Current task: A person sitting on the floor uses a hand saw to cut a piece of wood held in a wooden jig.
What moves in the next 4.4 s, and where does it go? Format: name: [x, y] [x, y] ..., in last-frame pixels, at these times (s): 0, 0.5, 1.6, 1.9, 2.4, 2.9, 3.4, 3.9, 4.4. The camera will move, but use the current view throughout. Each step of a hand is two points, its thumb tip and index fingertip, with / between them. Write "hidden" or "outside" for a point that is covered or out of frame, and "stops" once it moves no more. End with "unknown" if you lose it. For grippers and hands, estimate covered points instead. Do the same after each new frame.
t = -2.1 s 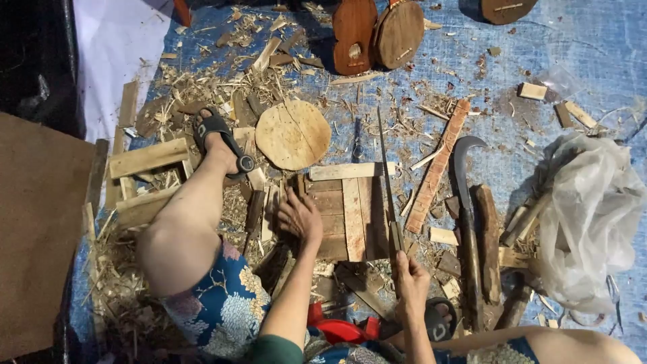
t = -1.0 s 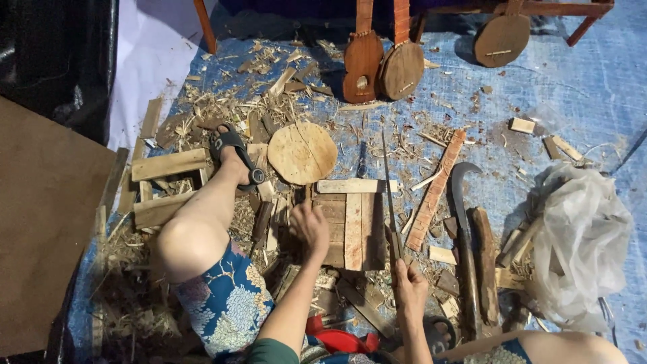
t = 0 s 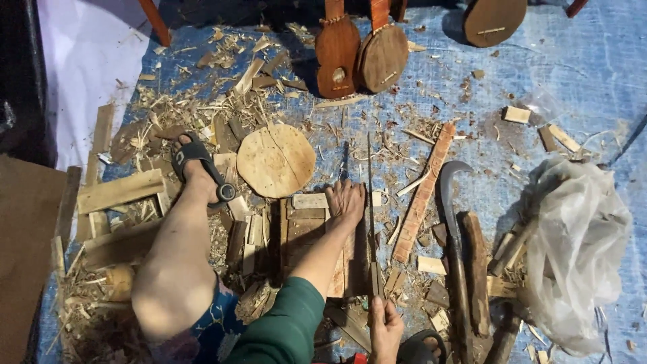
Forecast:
hand saw with wooden handle: [372, 227] [371, 213] [376, 227] [373, 224] [374, 217] [374, 220] [375, 227] [376, 207] [376, 205]
right hand: [378, 299]/[369, 314] [377, 282]/[370, 302] [386, 294]/[377, 304] [384, 286]/[375, 296] [381, 282]/[374, 292] [380, 285]/[372, 295] [380, 295]/[373, 312] [378, 273]/[370, 286] [379, 268]/[372, 280]

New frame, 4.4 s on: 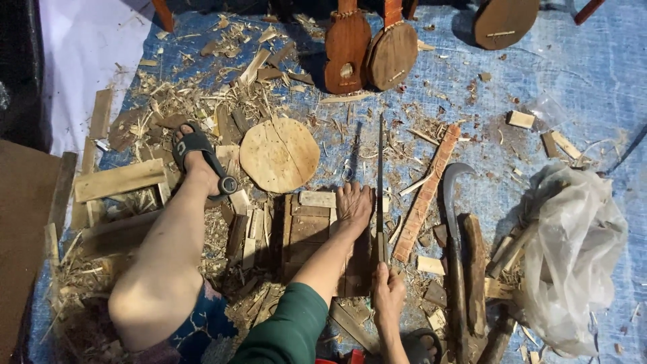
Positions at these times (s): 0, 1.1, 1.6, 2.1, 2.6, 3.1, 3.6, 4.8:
hand saw with wooden handle: [380, 202] [384, 230] [380, 242] [381, 248] [381, 235] [379, 223] [376, 209] [389, 231]
right hand: [381, 265]/[374, 277] [392, 309]/[382, 321] [391, 323]/[379, 332] [381, 339]/[381, 330] [388, 312]/[380, 314] [384, 298]/[386, 298] [381, 281]/[373, 292] [397, 302]/[385, 313]

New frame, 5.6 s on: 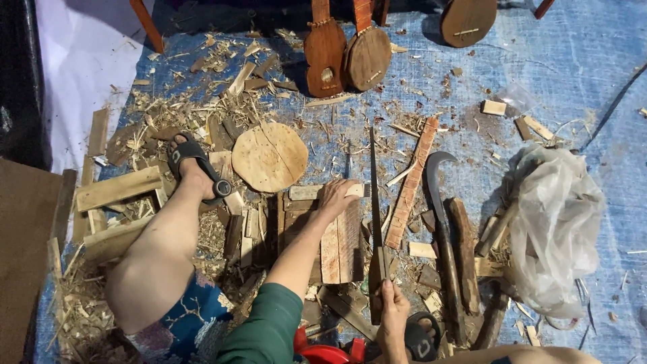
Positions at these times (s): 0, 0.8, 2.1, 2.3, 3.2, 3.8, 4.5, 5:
hand saw with wooden handle: [376, 217] [372, 225] [366, 219] [367, 233] [364, 213] [366, 228] [366, 236] [364, 218]
left hand: [359, 199]/[359, 182] [353, 186]/[351, 185] stops
right hand: [386, 282]/[377, 292] [385, 293]/[375, 305] [379, 290]/[370, 301] [381, 304]/[373, 317] [377, 282]/[371, 300] [380, 296]/[372, 309] [381, 304]/[373, 321] [378, 283]/[372, 303]

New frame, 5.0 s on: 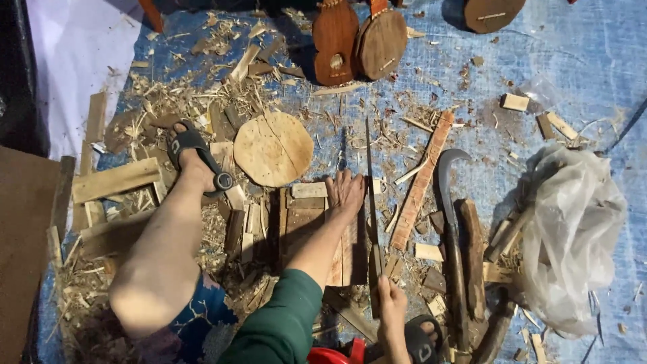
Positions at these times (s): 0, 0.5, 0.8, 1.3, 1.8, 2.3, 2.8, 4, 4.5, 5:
hand saw with wooden handle: [372, 212] [373, 221] [374, 225] [375, 217] [376, 229] [376, 223] [374, 221] [372, 227] [375, 225] [373, 208]
right hand: [384, 281]/[376, 300] [386, 293]/[375, 308] [385, 297]/[374, 306] [385, 288]/[374, 297] [385, 300]/[374, 311] [384, 293]/[376, 309] [382, 291]/[372, 304] [382, 295]/[375, 304] [387, 291]/[376, 309] [381, 276]/[370, 292]

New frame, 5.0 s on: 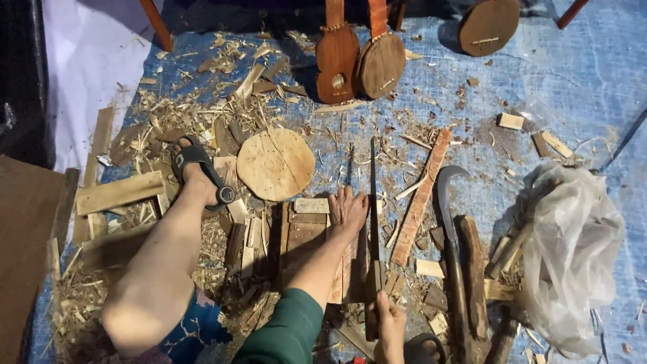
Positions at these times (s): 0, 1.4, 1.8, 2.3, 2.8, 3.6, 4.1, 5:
hand saw with wooden handle: [374, 227] [371, 247] [374, 238] [378, 240] [377, 241] [373, 232] [379, 257] [385, 248]
left hand: [366, 196]/[358, 197] [109, 164]/[83, 103] [232, 149]/[210, 113] [366, 190]/[361, 197] [365, 195]/[357, 201] [361, 204]/[358, 200] [369, 198]/[358, 201] [369, 194]/[357, 209]
right hand: [383, 297]/[372, 313] [377, 313]/[368, 328] [381, 310]/[373, 323] [384, 314]/[376, 328] [390, 317]/[379, 332] [383, 306]/[373, 321] [392, 336]/[379, 348] [395, 328]/[382, 342]

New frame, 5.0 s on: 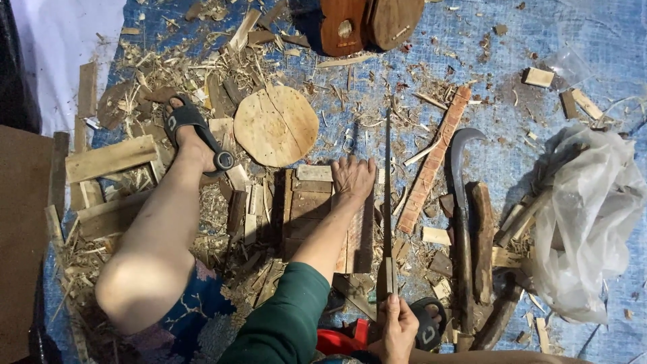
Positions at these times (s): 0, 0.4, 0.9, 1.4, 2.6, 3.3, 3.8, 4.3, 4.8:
hand saw with wooden handle: [388, 217] [383, 225] [382, 228] [384, 213] [370, 188] [375, 196] [373, 196] [377, 215] [381, 229]
pale flat wooden strip: [342, 174] [344, 176] [344, 180] [347, 182] [330, 163] [337, 169] [336, 171] stops
left hand: [374, 159]/[360, 174] [372, 161]/[362, 164] [373, 165]/[362, 167] [374, 167]/[367, 170] [354, 146]/[346, 156] [360, 156]/[355, 159] [363, 156]/[355, 158] [366, 159]/[357, 161] [367, 159]/[361, 161]
right hand: [394, 297]/[380, 309] [392, 304]/[379, 315] [391, 301]/[381, 316] [388, 283]/[378, 291] [376, 257]/[386, 250] [379, 267]/[373, 266] [369, 269]/[372, 262] [383, 292]/[382, 288] [392, 306]/[383, 307]

